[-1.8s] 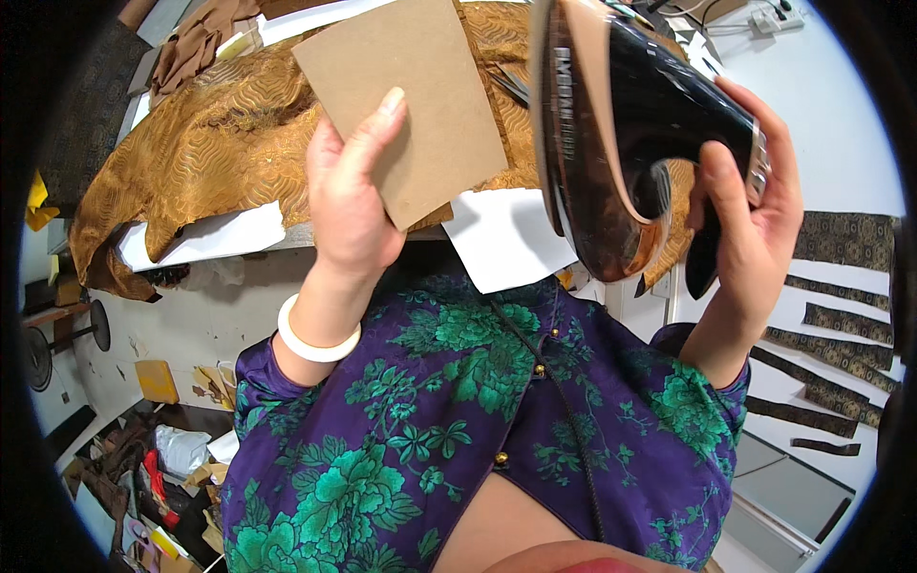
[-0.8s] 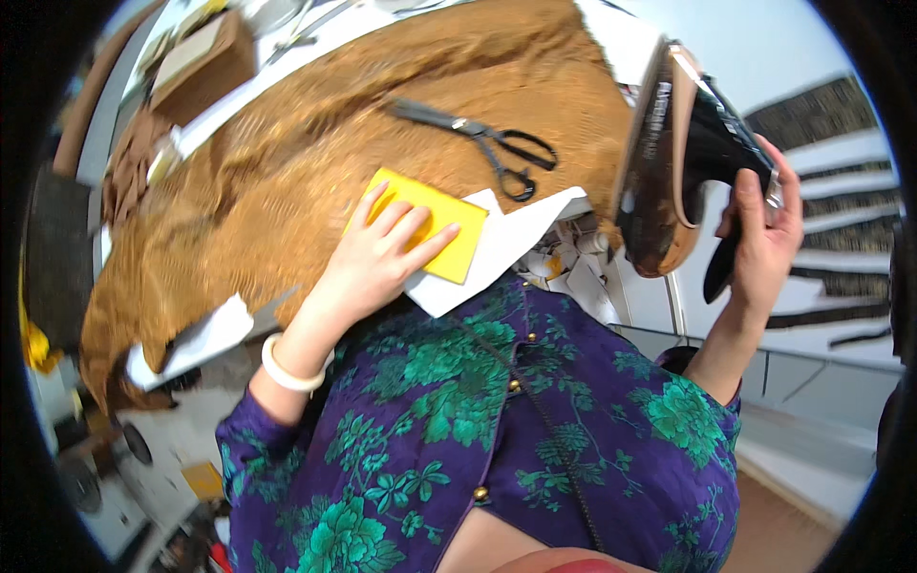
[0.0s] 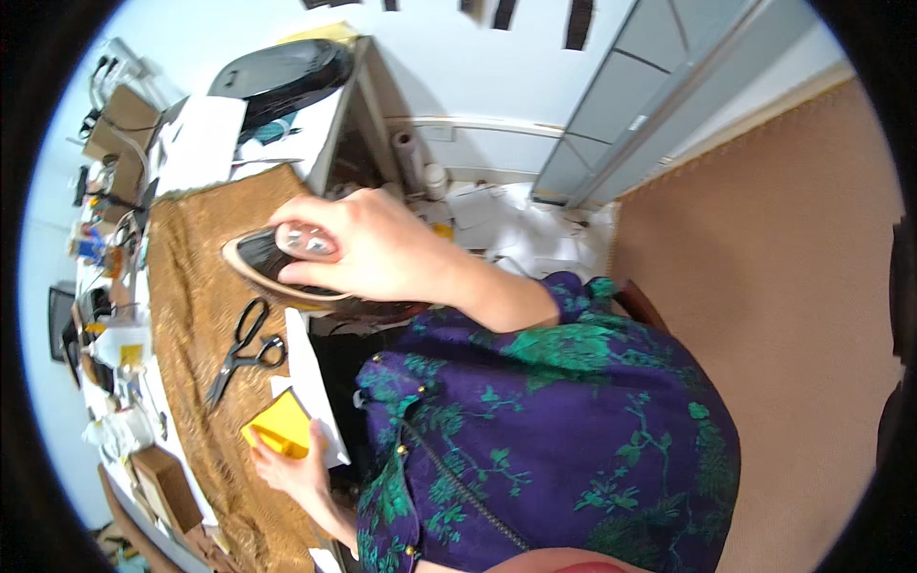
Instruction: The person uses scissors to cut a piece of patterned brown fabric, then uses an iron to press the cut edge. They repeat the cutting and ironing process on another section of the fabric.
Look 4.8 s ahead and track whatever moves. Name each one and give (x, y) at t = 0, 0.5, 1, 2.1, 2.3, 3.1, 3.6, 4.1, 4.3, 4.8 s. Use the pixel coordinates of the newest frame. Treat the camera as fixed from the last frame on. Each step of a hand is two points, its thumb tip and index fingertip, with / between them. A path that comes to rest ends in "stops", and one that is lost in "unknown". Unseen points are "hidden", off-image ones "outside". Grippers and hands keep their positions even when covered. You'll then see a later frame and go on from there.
black and bronze iron: (308, 272) (338, 251) (350, 243) (248, 349) (257, 375) (255, 396) (257, 409) stops
black tailor's scissors: (234, 358) (236, 361) (210, 324) (198, 366) stops
left hand: (312, 429)/(246, 431) (242, 376)/(231, 352) (219, 344)/(191, 327) (331, 424)/(251, 426) (334, 430)/(256, 437) (329, 432)/(258, 436) (328, 430)/(257, 434) stops
right hand: (293, 279)/(287, 228) (333, 229)/(329, 190) (355, 231)/(348, 184) (213, 336)/(196, 299) (216, 369)/(200, 343) (227, 388)/(205, 375) (225, 401)/(198, 384) (225, 385)/(199, 376) stops

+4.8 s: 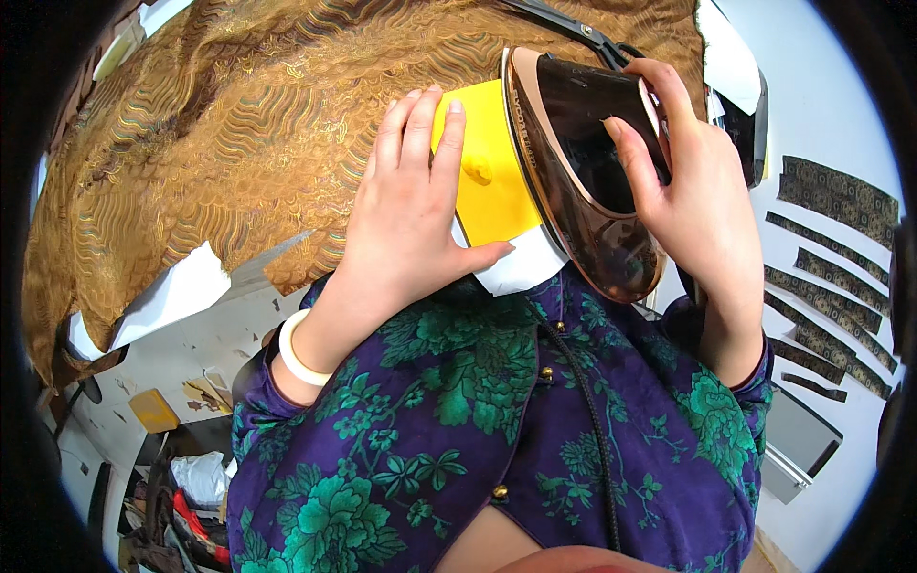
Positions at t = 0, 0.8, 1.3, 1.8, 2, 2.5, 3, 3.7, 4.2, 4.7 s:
black and bronze iron: (585, 165) (593, 168) (607, 172) (620, 200) (612, 189) (612, 176) (681, 187) (668, 193) (609, 189) (662, 162)
board with one yellow face: (487, 163) (494, 163) (492, 164) (495, 161) (496, 161) (501, 162) (487, 149) (476, 157) (477, 162) (507, 155)
right hand: (619, 122)/(630, 68) (628, 121)/(639, 73) (651, 125)/(658, 74) (639, 167)/(634, 109) (626, 145)/(624, 98) (625, 123)/(625, 74) (727, 163)/(731, 117) (696, 146)/(697, 95) (606, 112)/(597, 70) (702, 115)/(688, 71)

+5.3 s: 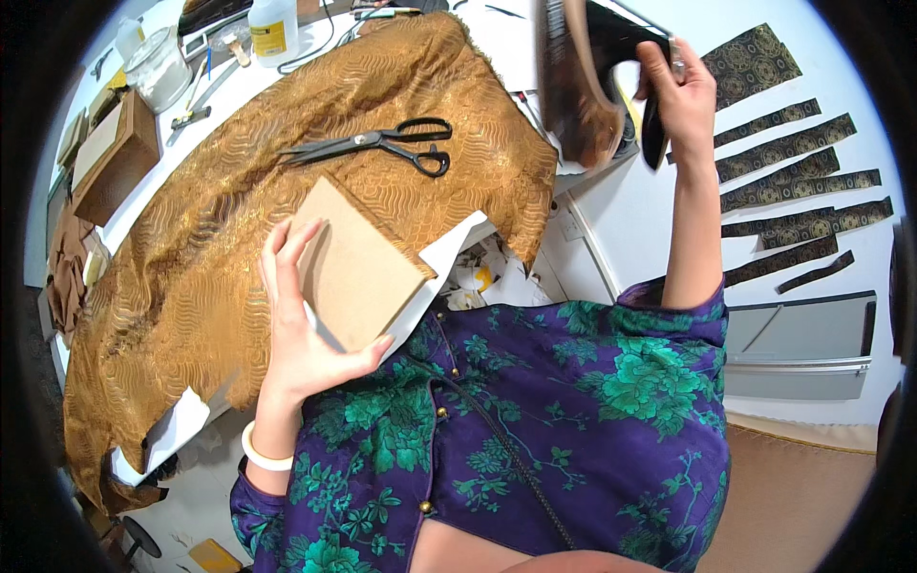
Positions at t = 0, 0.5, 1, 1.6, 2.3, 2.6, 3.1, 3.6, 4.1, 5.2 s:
black and bronze iron: (595, 74) (622, 85) (634, 78) (615, 75) stops
board with one yellow face: (354, 265) (290, 245) (323, 248) (350, 272) (307, 267) (285, 274) (189, 312) (167, 308) (167, 312) (156, 330)
black tailor's scissors: (372, 140) (372, 140) (372, 140) (372, 140) (372, 140) (378, 136) (404, 133) (395, 314) (393, 317) (391, 332)
left hand: (382, 341)/(316, 226) (202, 273)/(325, 199) (217, 280)/(269, 210) (371, 317)/(312, 208) (346, 305)/(271, 215) (332, 314)/(241, 225) (229, 310)/(158, 288) (203, 298)/(162, 290) (201, 301)/(172, 297) (204, 295)/(162, 319)
right hand: (634, 46)/(634, 43) (635, 38)/(643, 44) (374, 214)/(357, 157) (639, 39)/(667, 35) (544, 70)/(545, 58) (434, 156)/(418, 128) (470, 187)/(459, 162) (510, 340)/(446, 322) (507, 344)/(445, 324) (513, 354)/(449, 340)

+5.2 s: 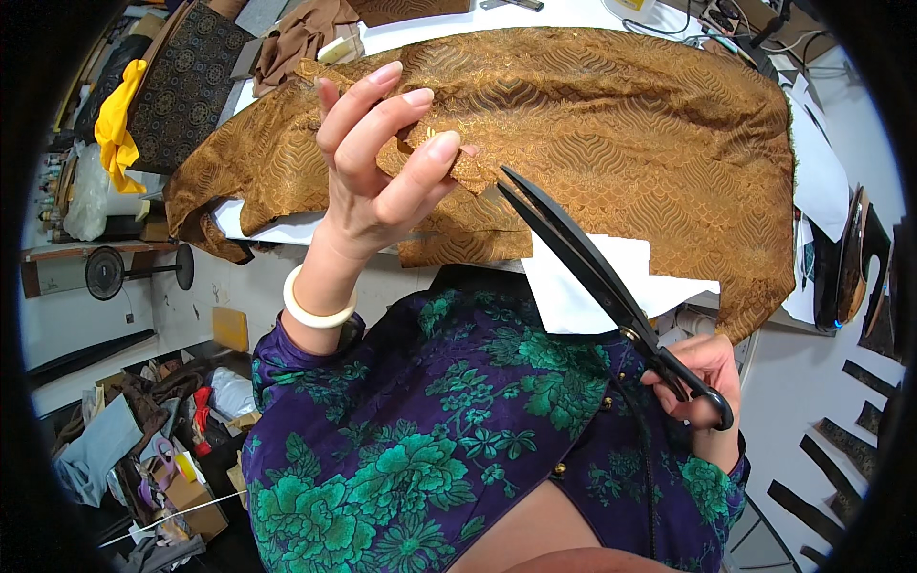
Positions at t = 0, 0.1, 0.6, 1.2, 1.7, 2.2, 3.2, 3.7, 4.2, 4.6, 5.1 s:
board with one yellow face: (408, 143) (409, 143) (412, 140) (414, 138) (434, 152) (435, 158) (429, 157) (544, 179) (473, 108) (422, 78) (421, 82)
black tailor's scissors: (630, 327) (631, 327) (630, 320) (633, 316) (644, 303) (652, 305) (662, 287) (681, 161) (665, 151) (612, 294) (605, 289)
left hand: (472, 153)/(448, 141) (470, 154)/(447, 139) (469, 154)/(458, 136) (441, 151)/(479, 133) (418, 185)/(486, 108) (408, 192)/(490, 113) (419, 196)/(456, 82) (487, 224)/(496, 110) (449, 54)/(485, 87) (375, 28)/(443, 51) (377, 28)/(431, 34)
right hand: (694, 420)/(647, 366) (693, 420)/(648, 366) (684, 409)/(651, 360) (677, 412)/(649, 356) (700, 417)/(661, 343) (700, 411)/(667, 336) (699, 392)/(674, 332) (586, 228)/(630, 205) (610, 261)/(636, 223) (638, 390)/(617, 336) (637, 388)/(612, 330)

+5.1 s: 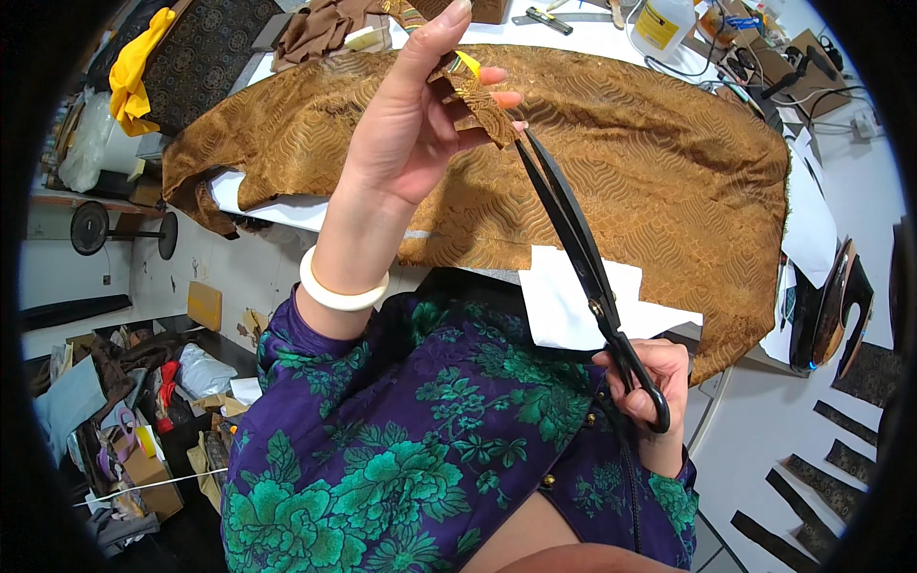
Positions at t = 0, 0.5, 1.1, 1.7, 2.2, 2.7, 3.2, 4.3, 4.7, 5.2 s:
board with one yellow face: (461, 83) (465, 81) (448, 72) (449, 77) (442, 77) (426, 70) (538, 137) (531, 214) (536, 215) (539, 217)
black tailor's scissors: (603, 307) (605, 310) (607, 311) (621, 300) (620, 299) (613, 297) (676, 148) (625, 299) stops
left hand: (436, 21)/(475, 39) (437, 23)/(478, 43) (364, 37)/(453, 35) (389, 46)/(425, 36) (387, 46)/(404, 30) (373, 43)/(382, 21) (475, 126)/(489, 100) (541, 284)/(519, 120) (539, 276)/(523, 122) (545, 280)/(527, 122)
right hand: (623, 404)/(603, 348) (627, 406)/(603, 350) (639, 409)/(600, 354) (651, 402)/(610, 346) (649, 400)/(611, 342) (636, 392)/(606, 347) (585, 211)/(627, 199) (606, 370)/(634, 333) (603, 366)/(631, 329) (604, 362)/(631, 327)

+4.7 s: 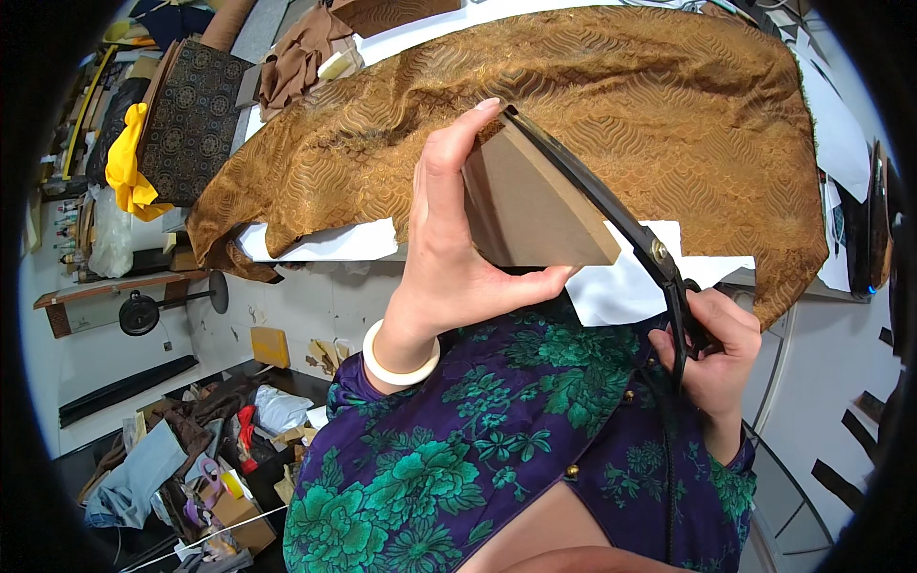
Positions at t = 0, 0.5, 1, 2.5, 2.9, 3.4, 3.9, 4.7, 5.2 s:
board with one yellow face: (533, 198) (535, 199) (535, 199) (544, 194) (545, 193) (547, 187) (539, 206) (529, 227) (603, 201)
black tailor's scissors: (659, 255) (659, 254) (658, 254) (667, 242) (666, 240) (674, 235) (660, 237) (660, 242) (687, 139)
left hand: (559, 258)/(483, 106) (566, 261)/(486, 105) (564, 259)/(485, 109) (564, 239)/(491, 99) (566, 241)/(493, 96) (563, 239)/(492, 98) (574, 286)/(490, 103) (555, 322)/(485, 115) (601, 270)/(574, 88)
right hand: (651, 338)/(672, 292) (650, 333)/(672, 290) (648, 330)/(672, 290) (681, 322)/(703, 279) (678, 327)/(701, 278) (664, 306)/(692, 273) (657, 315)/(679, 270) (659, 311)/(677, 274) (626, 258)/(657, 215)

